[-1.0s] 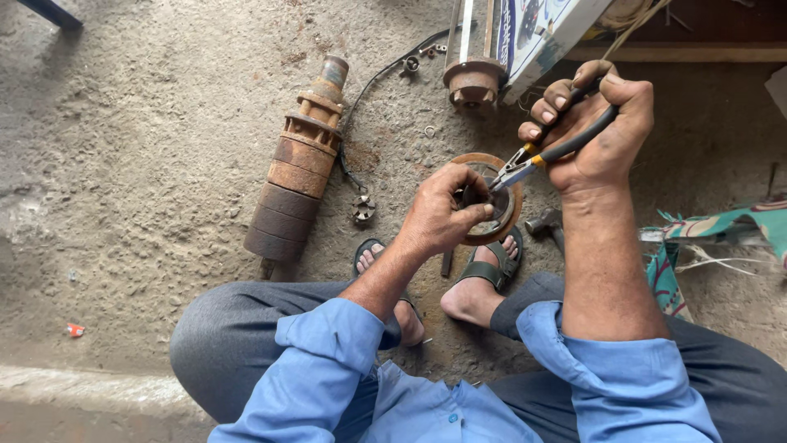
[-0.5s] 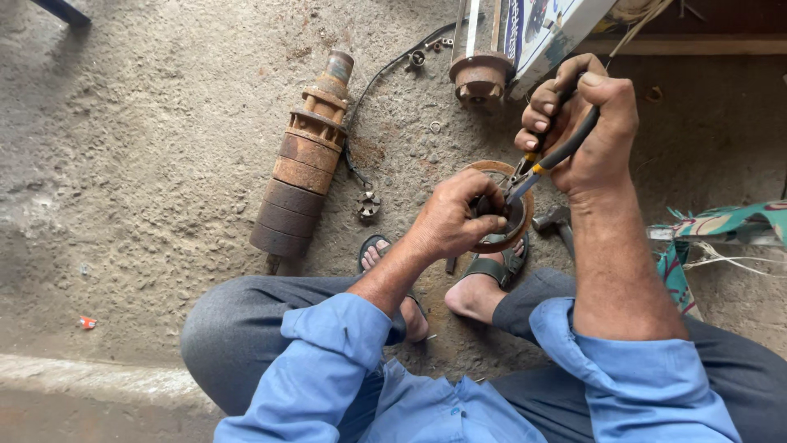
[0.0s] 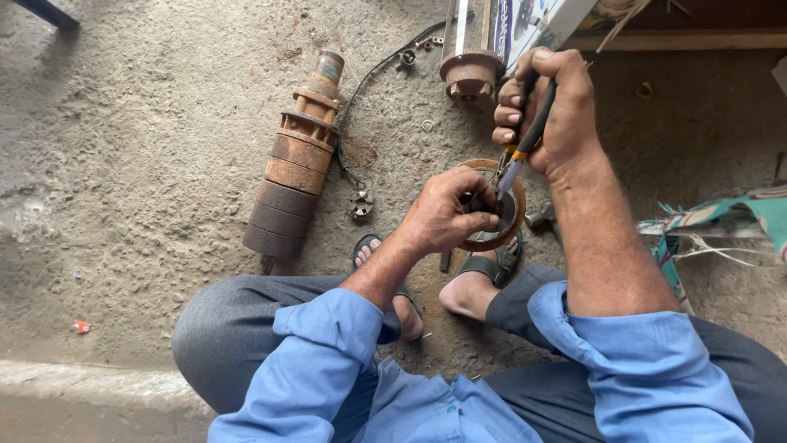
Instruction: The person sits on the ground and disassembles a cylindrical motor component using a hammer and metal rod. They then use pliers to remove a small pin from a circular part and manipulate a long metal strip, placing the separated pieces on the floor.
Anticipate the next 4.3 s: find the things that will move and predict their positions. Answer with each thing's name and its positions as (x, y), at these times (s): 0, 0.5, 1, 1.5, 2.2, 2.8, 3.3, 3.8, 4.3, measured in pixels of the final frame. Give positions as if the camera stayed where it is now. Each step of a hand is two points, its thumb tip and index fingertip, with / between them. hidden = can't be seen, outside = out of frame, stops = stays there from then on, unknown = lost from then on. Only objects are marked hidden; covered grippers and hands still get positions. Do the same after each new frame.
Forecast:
black and yellow handled pliers: (518, 145) (502, 143) (484, 135) (477, 131) (474, 128) (473, 130) (485, 152) (523, 155) (505, 138)
rusty circular motor part: (484, 204) (480, 206) (473, 205) (471, 204) (466, 200) (465, 206) (466, 213) stops
left hand: (495, 224)/(488, 203) (488, 225)/(481, 203) (478, 218)/(471, 199) (475, 215)/(466, 198) (471, 212)/(463, 195) (468, 216)/(459, 197) (467, 221)/(460, 203) (467, 220)/(459, 201) (469, 220)/(464, 195)
right hand: (548, 59)/(527, 79) (507, 54)/(495, 80) (484, 45)/(476, 72) (462, 48)/(459, 75) (456, 45)/(457, 77) (456, 44)/(452, 76) (492, 59)/(490, 83) (585, 72)/(561, 95) (534, 47)/(517, 81)

